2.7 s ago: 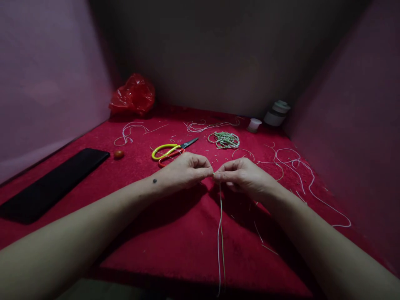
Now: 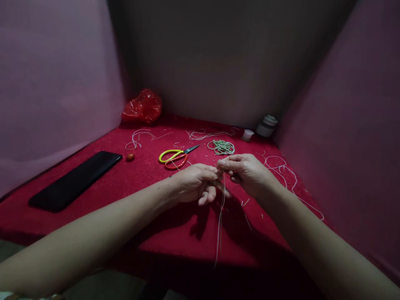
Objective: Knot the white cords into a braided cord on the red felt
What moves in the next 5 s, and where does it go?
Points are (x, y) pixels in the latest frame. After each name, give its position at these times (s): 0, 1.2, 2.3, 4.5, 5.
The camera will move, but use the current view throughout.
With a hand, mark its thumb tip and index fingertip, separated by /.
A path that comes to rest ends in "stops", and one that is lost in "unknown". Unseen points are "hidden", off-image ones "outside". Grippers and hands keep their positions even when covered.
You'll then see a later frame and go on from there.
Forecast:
white and pale green cords being knotted: (224, 185) (239, 147) (246, 146) (240, 156) (239, 163)
left hand: (219, 178)/(220, 180) (214, 189)/(211, 196) (211, 192)/(212, 195) (215, 201)/(214, 207) (213, 200)/(210, 203)
right hand: (218, 163)/(222, 170) (297, 101)/(301, 120) unknown

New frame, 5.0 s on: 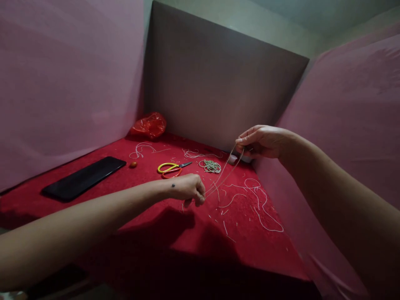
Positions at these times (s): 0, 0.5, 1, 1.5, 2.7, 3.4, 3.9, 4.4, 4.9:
white and pale green cords being knotted: (221, 176) (225, 176) (225, 176) (219, 179) (213, 183) (213, 187) (212, 188) stops
left hand: (201, 204)/(198, 207) (227, 163)/(227, 160) (225, 163)/(224, 164) (216, 165)/(217, 165) (213, 177)/(212, 177) (214, 182)/(211, 182) (211, 185)/(212, 186) (210, 186)/(210, 190) (213, 187)/(210, 193)
right hand: (235, 145)/(242, 146) (230, 156)/(235, 159) (237, 162)/(234, 160) (240, 161)/(234, 159) (218, 177)/(220, 180) (218, 181)/(218, 183) (216, 182)/(215, 184) (215, 183)/(213, 186) (214, 186)/(214, 188)

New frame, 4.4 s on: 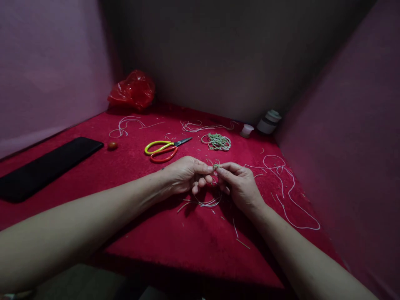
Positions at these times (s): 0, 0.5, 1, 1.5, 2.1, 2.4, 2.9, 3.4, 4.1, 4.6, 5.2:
white and pale green cords being knotted: (214, 177) (214, 178) (217, 178) (213, 184) (212, 186) stops
left hand: (212, 170)/(212, 178) (217, 172)/(212, 181) (220, 173)/(213, 172) (213, 177)/(219, 177) (212, 179)/(218, 181) (212, 179)/(218, 183) (213, 177)/(219, 182) (211, 177)/(217, 182) (212, 177)/(215, 181) (211, 179)/(216, 180) (209, 180)/(214, 182)
right hand: (219, 168)/(216, 171) (217, 172)/(218, 174) (220, 168)/(221, 172) (215, 179)/(218, 183) (214, 182)/(217, 186) (214, 183)/(218, 187) (214, 181)/(217, 185) (214, 182)/(217, 187) stops

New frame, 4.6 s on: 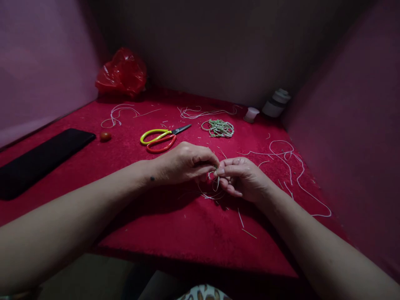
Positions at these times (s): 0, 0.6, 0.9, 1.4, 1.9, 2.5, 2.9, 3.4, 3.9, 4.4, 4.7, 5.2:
white and pale green cords being knotted: (215, 178) (214, 179) (211, 178) (212, 174) (216, 169) (219, 172) (212, 176) (213, 178) (215, 176) (215, 174) (216, 172) (216, 170)
left hand: (213, 168)/(218, 169) (210, 169)/(216, 171) (209, 167)/(215, 171) (209, 165)/(215, 168) (214, 156)/(214, 153) (215, 170)/(217, 172) (211, 167)/(208, 171) (213, 171)/(211, 178) (212, 176)/(211, 176) (213, 173)/(218, 167) (214, 170)/(223, 160) (211, 159)/(224, 145)
right hand: (217, 174)/(220, 175) (216, 173)/(219, 177) (214, 173)/(217, 175) (217, 170)/(216, 174) (222, 164)/(222, 169) (225, 166)/(224, 170) (216, 177)/(218, 181) (210, 179)/(218, 188) (216, 167)/(221, 176) (219, 165)/(221, 172) stops

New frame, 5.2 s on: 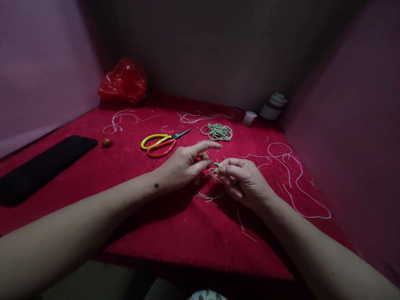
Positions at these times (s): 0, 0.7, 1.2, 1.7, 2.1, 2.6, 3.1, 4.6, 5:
left hand: (210, 163)/(223, 149) (211, 166)/(214, 169) (212, 171)/(216, 172) (214, 169)/(217, 171) (215, 168)/(218, 172) (214, 168)/(214, 173) (215, 168)/(216, 165) stops
right hand: (219, 167)/(222, 173) (221, 166)/(223, 171) (219, 166)/(223, 175) (218, 165)/(221, 176) (219, 162)/(220, 174) (213, 175)/(220, 184) (219, 167)/(222, 175) (219, 162)/(221, 176) (219, 163)/(218, 175)

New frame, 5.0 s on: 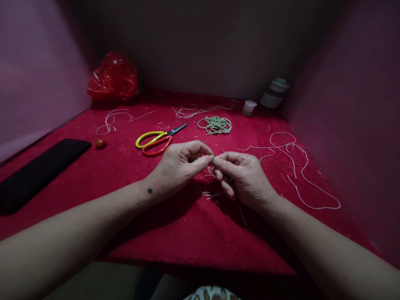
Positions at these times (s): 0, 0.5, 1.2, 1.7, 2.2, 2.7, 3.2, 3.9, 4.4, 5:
left hand: (211, 159)/(212, 162) (209, 160)/(213, 160) (207, 155)/(208, 148) (213, 170)/(214, 169) (211, 163)/(213, 166) (212, 165)/(213, 167) (216, 163)/(216, 162) (217, 155)/(214, 158) (220, 156)/(216, 155) (220, 166)/(210, 173)

